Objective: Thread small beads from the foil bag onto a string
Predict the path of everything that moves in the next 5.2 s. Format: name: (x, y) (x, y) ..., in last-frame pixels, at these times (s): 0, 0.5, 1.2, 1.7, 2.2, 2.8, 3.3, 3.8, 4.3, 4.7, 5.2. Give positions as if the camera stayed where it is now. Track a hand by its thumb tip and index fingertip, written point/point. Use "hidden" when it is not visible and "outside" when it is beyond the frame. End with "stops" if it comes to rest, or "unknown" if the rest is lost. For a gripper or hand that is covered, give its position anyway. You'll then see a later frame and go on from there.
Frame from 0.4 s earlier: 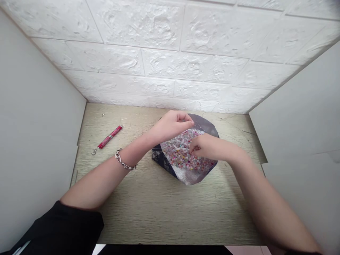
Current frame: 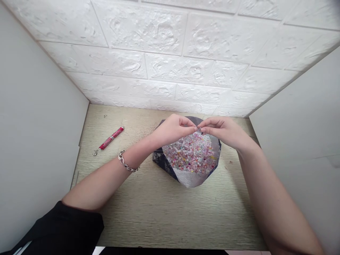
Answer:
clear beaded string: (193, 135) (194, 135) (193, 134) (193, 135) (192, 134) (192, 135) (192, 135) (192, 135) (191, 135) (189, 137) (186, 144)
left hand: (199, 129)/(197, 134) (202, 131)/(195, 135) (197, 125)/(192, 134) (196, 130)/(190, 138) (196, 128)/(188, 134) (196, 124)/(191, 131) (196, 123)/(191, 132) (198, 126)/(194, 134) (197, 123)/(196, 131) (199, 122)/(199, 131) (198, 126)/(196, 131)
right hand: (201, 130)/(198, 131) (199, 131)/(197, 129) (198, 130)/(196, 129) (199, 131)/(196, 130) (198, 129)/(197, 128) (197, 130)/(196, 127) (196, 130)/(196, 127) (195, 130)/(195, 128) (197, 127)/(196, 128) (198, 129)/(197, 132) (204, 153)/(199, 157)

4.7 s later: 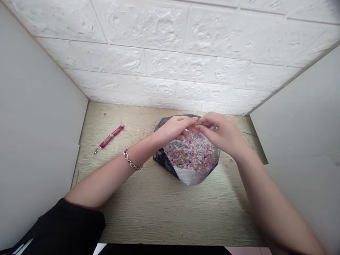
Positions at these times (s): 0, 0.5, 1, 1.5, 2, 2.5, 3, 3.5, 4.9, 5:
clear beaded string: (190, 135) (186, 142) (186, 141) (186, 141) (186, 141) (195, 135) (195, 134) stops
small bead: hidden hidden hidden hidden (193, 167) (207, 128) (203, 127) (198, 127) (199, 122) (199, 122)
left hand: (199, 120)/(199, 129) (198, 123)/(196, 129) (199, 125)/(199, 129) (198, 124)/(199, 129) (198, 125)/(198, 129) (201, 128)/(201, 133) (205, 128)/(204, 133) (200, 127)/(196, 134) (202, 122)/(195, 134) (202, 122)/(197, 133)
right hand: (198, 127)/(197, 130) (204, 151)/(199, 155) (201, 163)/(201, 168) (200, 163)/(196, 164) (201, 163)/(199, 168) (207, 130)/(207, 131) (204, 127)/(204, 128) (198, 128)/(198, 129) (201, 123)/(201, 119) (201, 123)/(200, 119)

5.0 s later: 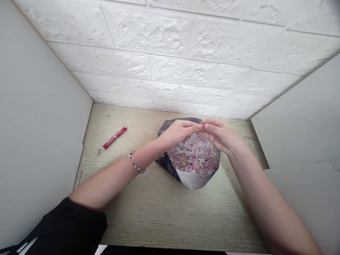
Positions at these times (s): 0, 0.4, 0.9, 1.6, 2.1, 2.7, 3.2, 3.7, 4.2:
left hand: (205, 126)/(200, 136) (205, 126)/(199, 136) (205, 125)/(199, 136) (205, 124)/(196, 137) (206, 124)/(201, 135) (204, 123)/(195, 134) (198, 125)/(199, 129) (200, 129)/(201, 134) (205, 131)/(200, 146)
right hand: (204, 126)/(203, 123) (206, 126)/(204, 122) (204, 126)/(203, 123) (201, 127)/(199, 127) (208, 124)/(207, 127) (203, 125)/(201, 125) (252, 102)/(245, 107) (216, 124)/(214, 127) (263, 100)/(256, 104)

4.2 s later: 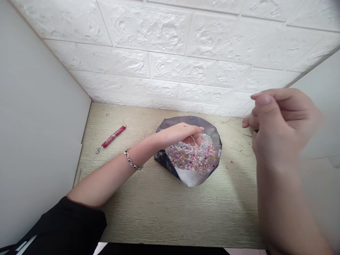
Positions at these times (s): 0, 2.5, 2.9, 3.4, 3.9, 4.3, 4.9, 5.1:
clear beaded string: (194, 140) (196, 129) (198, 132) (193, 140) (201, 143) (216, 145) (211, 143) (222, 145)
left hand: (204, 129)/(199, 144) (197, 120)/(196, 128) (199, 125)/(198, 132) (196, 133)/(190, 142) (201, 142)/(200, 146) (211, 142)/(204, 147) (208, 137)/(208, 141) (184, 136)/(187, 138)

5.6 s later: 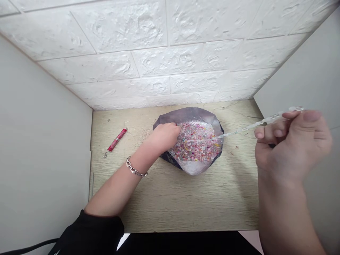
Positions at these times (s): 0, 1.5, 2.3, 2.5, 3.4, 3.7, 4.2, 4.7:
clear beaded string: (236, 132) (212, 140) (195, 130) (195, 132) (204, 136) (202, 134) (198, 132) (198, 128)
left hand: (173, 135)/(177, 136) (217, 154)/(215, 154) (178, 127)/(179, 130) (177, 133)/(174, 137) (209, 129)/(210, 142) (200, 134)/(204, 129) (196, 127)/(189, 139) (193, 116)/(192, 126)
right hand: (319, 107)/(286, 121) (219, 139)/(216, 140) (213, 136)/(212, 138) (212, 136)/(211, 138) (204, 142)/(194, 140) (235, 129)/(224, 116) (215, 134)/(206, 139) (219, 135)/(201, 145)

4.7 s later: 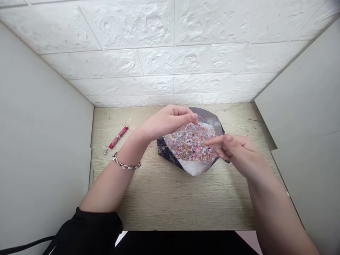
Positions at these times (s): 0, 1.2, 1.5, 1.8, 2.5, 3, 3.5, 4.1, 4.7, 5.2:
clear beaded string: (202, 127) (211, 139) (203, 140) (200, 144) (203, 145) (198, 138) (193, 133) (192, 133) (180, 132) (178, 132)
left hand: (198, 116)/(195, 126) (216, 135)/(207, 150) (217, 129)/(215, 141) (211, 128)/(211, 144) (206, 150)/(195, 159) (198, 134)/(189, 141) (197, 122)/(196, 131) (199, 121)/(199, 129) (185, 109)/(183, 118) (190, 85)/(199, 105)
right hand: (223, 135)/(204, 145) (208, 142)/(208, 157) (195, 154)/(194, 167) (197, 159)/(194, 171) (203, 145)/(201, 148) (203, 149)/(201, 153) (206, 152)/(205, 157) (203, 152)/(202, 155) (202, 151)/(200, 152) (199, 146)/(201, 150)

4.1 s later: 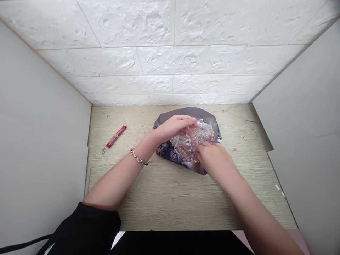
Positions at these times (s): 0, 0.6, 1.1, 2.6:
clear beaded string: (190, 133) (179, 131) (177, 131) (193, 132)
left hand: (197, 121)/(197, 129) (184, 109)/(182, 118) (190, 84)/(199, 104) (199, 121)/(199, 127)
right hand: (201, 152)/(200, 156) (200, 151)/(198, 153) (198, 146)/(200, 150) (191, 153)/(188, 155)

